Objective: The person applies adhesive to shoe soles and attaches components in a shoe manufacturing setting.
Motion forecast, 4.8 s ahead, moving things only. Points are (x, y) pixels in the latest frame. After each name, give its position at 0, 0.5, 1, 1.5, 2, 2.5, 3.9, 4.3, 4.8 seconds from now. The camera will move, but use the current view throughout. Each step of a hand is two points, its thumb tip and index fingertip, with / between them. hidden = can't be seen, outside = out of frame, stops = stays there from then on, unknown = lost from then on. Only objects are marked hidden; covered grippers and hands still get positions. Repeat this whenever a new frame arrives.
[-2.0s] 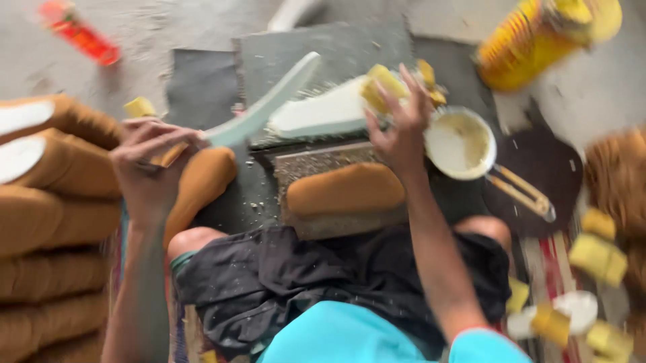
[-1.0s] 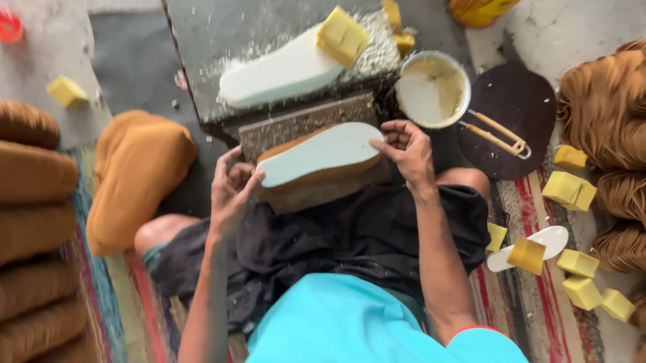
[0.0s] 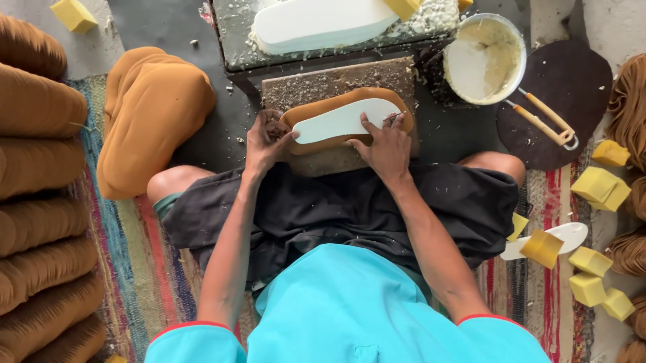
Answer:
white insole: (345, 120) (347, 120) (352, 120) (332, 113) (332, 113) (332, 113) hidden hidden hidden
brown sole-shaped sheet: (154, 128) (154, 128) (154, 128) (154, 128) (134, 107) (310, 169) (343, 116) stops
left hand: (296, 132)/(279, 115) (296, 133)/(280, 119) (297, 135)/(287, 114) (195, 125)/(191, 132) (163, 98)/(151, 86) (261, 205)/(265, 176) (175, 192)/(168, 190) (159, 190)/(144, 184) (131, 195)/(108, 198)
right hand: (349, 143)/(362, 113) (347, 139)/(361, 113) (351, 132)/(366, 114) (488, 137)/(473, 146) (462, 163)/(450, 161) (368, 149)/(367, 140) (403, 124)/(417, 124) (400, 125)/(411, 124) (318, 228)/(313, 210)

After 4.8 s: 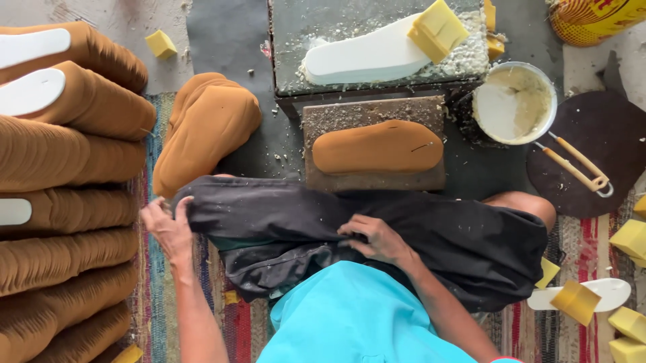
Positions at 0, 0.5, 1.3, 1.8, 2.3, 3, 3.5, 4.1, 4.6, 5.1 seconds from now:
yellow sponge: (437, 30) (437, 30) (449, 22) (517, 109) (371, 33) (468, 5) (323, 99) (490, 42) (437, 25) (437, 25)
white insole: (365, 53) (365, 53) (365, 53) (365, 53) (365, 53) (365, 53) (365, 53) (383, 43) (324, 115) (391, 140)
left hand: (185, 199)/(167, 199) (175, 200)/(164, 198) (321, 82)/(330, 71) (312, 88)/(331, 73) (321, 75)/(337, 65) (353, 42)/(347, 41) (399, 25)/outside (316, 68)/(318, 65) (241, 119)/(234, 105) (319, 157)/(315, 152)
right hand: (347, 248)/(343, 230) (350, 253)/(345, 243) (435, 47)/(459, 27) (514, 116)/(528, 107) (382, 57)/(387, 37) (453, 34)/(463, 9) (330, 125)/(329, 103) (475, 64)/(481, 29) (409, 116)/(407, 89) (450, 152)/(461, 138)

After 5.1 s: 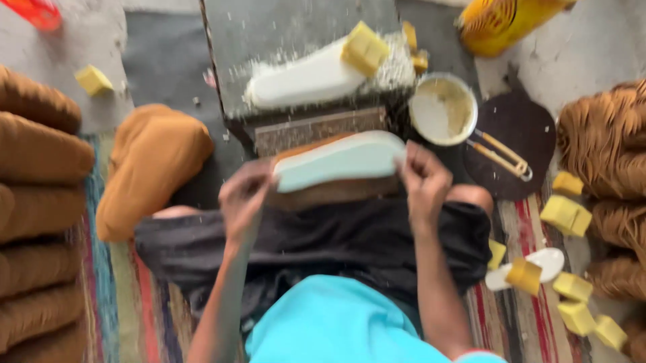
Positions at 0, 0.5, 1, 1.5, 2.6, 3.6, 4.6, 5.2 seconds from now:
yellow sponge: (365, 48) (365, 48) (365, 48) (365, 48) (365, 48) (365, 48) (365, 48) (456, 106)
white insole: (340, 161) (325, 165) (325, 157) (327, 157) (333, 165) hidden hidden hidden
brown sole-shaped sheet: (151, 173) (151, 173) (151, 173) (151, 173) (132, 169) (347, 158) (330, 158) (336, 167)
left hand: (274, 187)/(268, 183) (278, 178)/(259, 162) (283, 172)/(270, 162) (284, 169)/(269, 160) (173, 160)/(158, 151) (275, 177)/(273, 161) (271, 165)/(263, 157) (266, 117)/(276, 108)
right hand: (394, 165)/(402, 151) (369, 161)/(382, 151) (349, 173)/(348, 158) (336, 176)/(344, 156) (390, 198)/(395, 188) (388, 157)/(391, 147) (385, 146)/(402, 139) (451, 117)/(465, 111)

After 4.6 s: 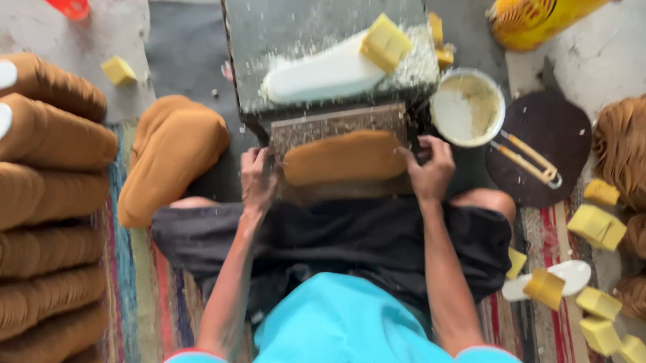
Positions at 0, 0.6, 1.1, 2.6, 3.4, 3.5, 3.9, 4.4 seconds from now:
yellow sponge: (386, 42) (483, 108) (402, 68) (365, 75) (440, 20) (400, 25) (385, 40) (385, 40)
white insole: (323, 74) (323, 74) (323, 74) (323, 74) (349, 60) (322, 63) (290, 158) (353, 154)
left hand: (283, 161)/(276, 152) (280, 114)/(290, 105) (273, 111)/(287, 100) (283, 105)/(291, 80) (269, 87)/(272, 79) (233, 96)/(235, 80) (228, 178)/(229, 169) (297, 164)/(280, 141)
right hand: (403, 148)/(421, 141) (477, 119)/(493, 114) (394, 92)/(405, 68) (349, 111)/(347, 80) (428, 38)/(447, 16) (399, 53)/(414, 26) (366, 137)/(367, 117) (411, 151)/(422, 136)

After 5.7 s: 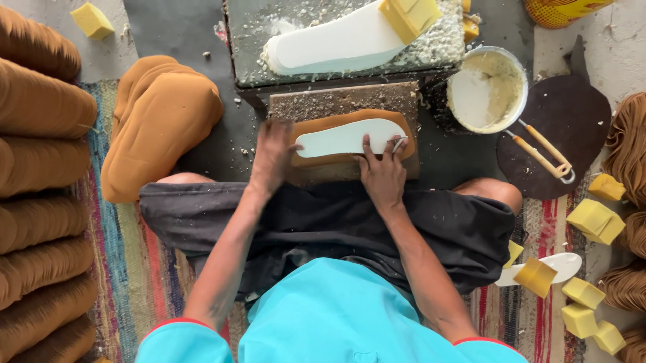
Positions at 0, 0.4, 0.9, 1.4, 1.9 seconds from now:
white insole: (350, 138) (326, 171) (326, 171) hidden hidden
brown sole-shaped sheet: (161, 134) (161, 134) (261, 148) (381, 148) (358, 135)
left hand: (300, 147)/(293, 129) (254, 121)/(248, 101) (250, 153)/(261, 143) (294, 167)/(298, 153) (293, 146)/(286, 139)
right hand: (356, 157)/(364, 135) (376, 163)/(382, 153) (343, 200)/(369, 162) (433, 146)/(437, 136) (399, 140)/(411, 134)

